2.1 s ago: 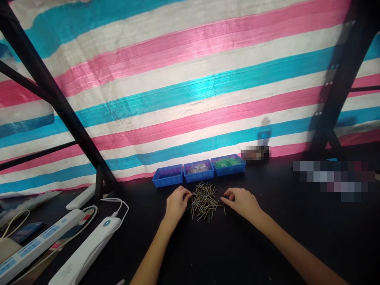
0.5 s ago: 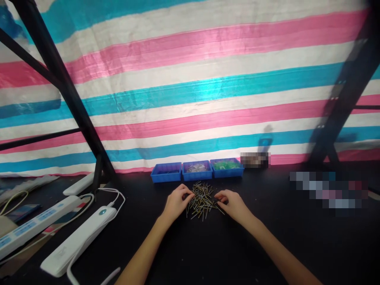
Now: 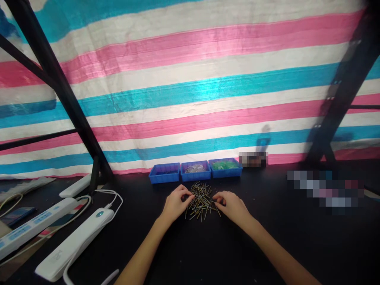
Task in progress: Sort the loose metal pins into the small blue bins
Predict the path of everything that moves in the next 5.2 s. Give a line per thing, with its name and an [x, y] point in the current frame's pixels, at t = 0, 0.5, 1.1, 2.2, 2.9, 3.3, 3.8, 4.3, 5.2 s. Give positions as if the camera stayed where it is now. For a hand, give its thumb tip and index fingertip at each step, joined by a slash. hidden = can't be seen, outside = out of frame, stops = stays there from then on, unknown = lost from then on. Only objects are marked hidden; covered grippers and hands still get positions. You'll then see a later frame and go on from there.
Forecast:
thin metal pin: [212, 199] [206, 195] [205, 199] [182, 181] hidden hidden hidden hidden hidden
left hand: [194, 195]/[193, 198] [203, 201]/[203, 199] [206, 203]/[205, 202] [182, 182]/[181, 181] [167, 175]/[167, 171] [190, 192]/[186, 197] [196, 195]/[192, 200] [203, 200]/[203, 201] [203, 196]/[202, 196]
right hand: [218, 203]/[214, 200] [213, 192]/[211, 196] [207, 197]/[205, 197] [207, 196]/[205, 196] [208, 205]/[206, 202] [213, 209]/[213, 201] [215, 207]/[211, 203] [212, 196]/[208, 195] [208, 196]/[205, 198]

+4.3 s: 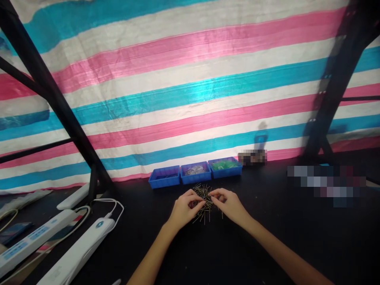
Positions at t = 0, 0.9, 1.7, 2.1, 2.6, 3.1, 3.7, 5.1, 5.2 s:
left hand: [204, 202]/[205, 203] [204, 198]/[203, 198] [207, 198]/[208, 200] [204, 195]/[204, 196] [209, 204]/[209, 202] [204, 198]/[204, 197] [173, 181]/[171, 178] [207, 200]/[207, 197] [205, 199]/[206, 198]
right hand: [213, 198]/[210, 196] [209, 197]/[207, 200] [205, 204]/[203, 206] [207, 199]/[204, 202] [209, 197]/[207, 197] [210, 195]/[208, 195] [218, 201]/[217, 200] [218, 208]/[212, 199] [215, 205]/[209, 198]

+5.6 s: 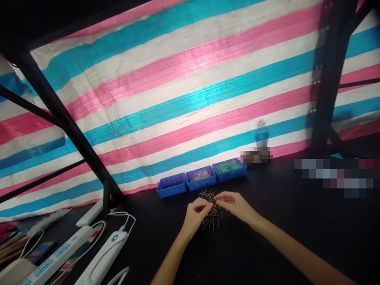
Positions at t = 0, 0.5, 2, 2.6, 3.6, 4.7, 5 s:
thin metal pin: [214, 201] [214, 200] [172, 189] hidden hidden hidden hidden
left hand: [212, 205]/[214, 209] [212, 205]/[213, 206] [173, 189]/[170, 189] [174, 187]/[168, 182] [200, 203]/[202, 205] [202, 204]/[204, 207] [203, 204]/[205, 206]
right hand: [217, 202]/[214, 200] [216, 199]/[214, 200] [215, 202]/[215, 205] [213, 208]/[212, 210] [220, 209]/[220, 211] [222, 215]/[218, 208] [224, 214]/[219, 208]

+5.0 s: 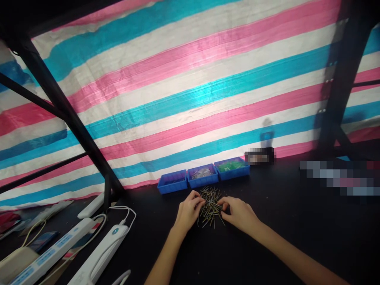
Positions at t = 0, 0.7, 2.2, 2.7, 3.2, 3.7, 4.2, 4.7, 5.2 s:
left hand: [204, 202]/[207, 204] [208, 207]/[207, 207] [214, 202]/[215, 202] [215, 200]/[216, 199] [211, 197]/[214, 199] [212, 199]/[212, 200] [210, 198]/[211, 198] [216, 204]/[216, 203] [212, 202]/[213, 201]
right hand: [226, 213]/[220, 206] [226, 209]/[226, 209] [217, 199]/[214, 198] [217, 200]/[214, 196] [220, 195]/[218, 196] [217, 200]/[217, 201] [216, 203]/[216, 203] [218, 197]/[216, 197] [218, 198]/[217, 198]

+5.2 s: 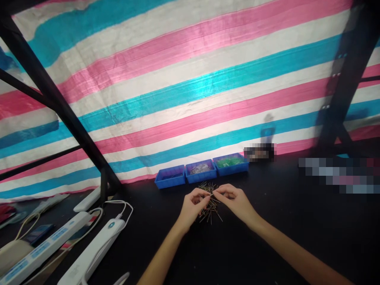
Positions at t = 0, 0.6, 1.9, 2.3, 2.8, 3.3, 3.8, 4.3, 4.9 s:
thin metal pin: [212, 194] [212, 196] [177, 179] hidden hidden hidden hidden hidden hidden
left hand: [210, 198]/[210, 196] [210, 199]/[210, 197] [179, 181]/[176, 178] [173, 174]/[167, 165] [204, 198]/[206, 200] [205, 200]/[204, 203] [204, 198]/[207, 198] [210, 203]/[207, 205] [213, 202]/[212, 203]
right hand: [216, 194]/[215, 194] [216, 194]/[215, 193] [213, 201]/[209, 197] [213, 204]/[209, 198] [214, 215]/[212, 193] [218, 205]/[215, 199] [218, 206]/[212, 203] [219, 197]/[214, 192] [217, 195]/[215, 189]

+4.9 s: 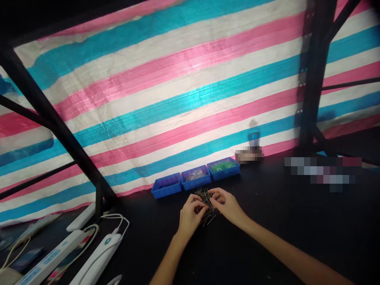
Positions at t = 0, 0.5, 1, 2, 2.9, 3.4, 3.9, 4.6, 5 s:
left hand: [207, 207]/[207, 208] [212, 208]/[211, 206] [205, 202]/[204, 203] [204, 201]/[204, 200] [205, 203]/[204, 203] [206, 205]/[206, 204] [203, 202]/[202, 204] [212, 212]/[211, 210] [203, 202]/[202, 203]
right hand: [211, 199]/[209, 194] [207, 202]/[206, 196] [209, 199]/[209, 201] [207, 203]/[206, 203] [210, 198]/[209, 201] [209, 198]/[209, 200] [206, 208]/[207, 210] [206, 204]/[206, 205] [209, 198]/[209, 200]

